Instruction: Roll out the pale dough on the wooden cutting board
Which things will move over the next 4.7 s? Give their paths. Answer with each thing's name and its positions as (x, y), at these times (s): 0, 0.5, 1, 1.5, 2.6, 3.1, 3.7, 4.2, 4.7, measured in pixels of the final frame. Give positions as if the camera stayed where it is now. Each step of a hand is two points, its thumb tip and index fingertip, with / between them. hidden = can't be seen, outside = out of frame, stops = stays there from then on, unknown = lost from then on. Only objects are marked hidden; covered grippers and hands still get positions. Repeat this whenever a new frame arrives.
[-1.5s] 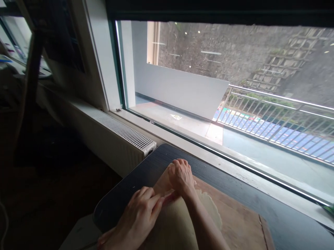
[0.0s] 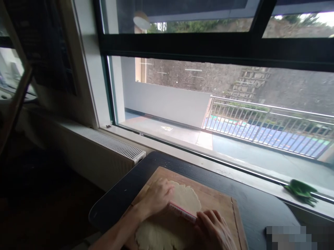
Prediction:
wooden rolling pin with red and white label: (181, 211) (190, 201) (190, 199) (188, 203) (193, 196) (189, 204) (192, 203) (197, 195) (194, 197)
left hand: (174, 190)/(176, 192) (185, 166)/(183, 171) (183, 176)/(184, 179) (176, 191)/(182, 181) (192, 172)/(189, 169) (180, 178)/(180, 174) (184, 177)/(183, 175) (192, 170)/(189, 168) (189, 175)/(185, 171)
right hand: (196, 226)/(197, 222) (206, 219)/(205, 214) (205, 217)/(204, 205) (206, 220)/(204, 208) (213, 217)/(211, 204) (210, 232)/(208, 215) (214, 230)/(210, 209) (217, 220)/(213, 208) (218, 222)/(215, 208)

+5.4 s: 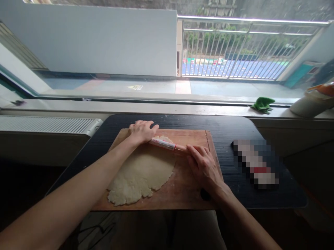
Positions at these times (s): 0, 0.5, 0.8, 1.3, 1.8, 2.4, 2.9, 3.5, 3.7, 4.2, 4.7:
wooden rolling pin with red and white label: (166, 145) (164, 150) (165, 145) (157, 155) (140, 150) (141, 153) (139, 158) (133, 169) (131, 184) (131, 183) (133, 172)
right hand: (191, 158)/(187, 146) (193, 162)/(186, 152) (187, 148)/(186, 145) (184, 159)/(183, 154) (155, 129)/(160, 129) (156, 133)/(161, 131) (155, 143)/(159, 136) (149, 162)/(156, 150) (152, 190)/(155, 168) (151, 187)/(155, 165) (151, 171)/(155, 155)

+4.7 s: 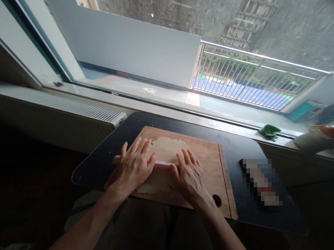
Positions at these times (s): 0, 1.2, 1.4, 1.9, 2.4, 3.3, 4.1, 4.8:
wooden rolling pin with red and white label: (158, 165) (159, 163) (158, 166) (156, 169) (155, 161) (156, 157) (178, 170) (189, 165)
left hand: (155, 156)/(153, 140) (157, 153)/(155, 142) (156, 162)/(155, 149) (157, 167)/(157, 154) (158, 152)/(159, 146) (158, 144)/(157, 142) (162, 152)/(163, 149) (182, 145)/(178, 138)
right hand: (173, 167)/(177, 155) (174, 161)/(178, 151) (172, 170)/(176, 157) (174, 167)/(176, 157) (175, 151)/(177, 148) (176, 143)/(178, 141) (200, 185)/(196, 175) (210, 185)/(208, 173)

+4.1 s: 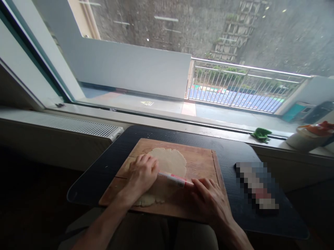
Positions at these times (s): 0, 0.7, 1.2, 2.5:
wooden rolling pin with red and white label: (172, 178) (183, 174) (183, 175) (186, 174)
left hand: (156, 163)/(157, 159) (176, 154)/(172, 148) (177, 152)/(175, 150) (180, 152)/(177, 147)
right hand: (194, 192)/(189, 182) (204, 191)/(201, 180) (208, 189)/(203, 183) (210, 187)/(205, 183)

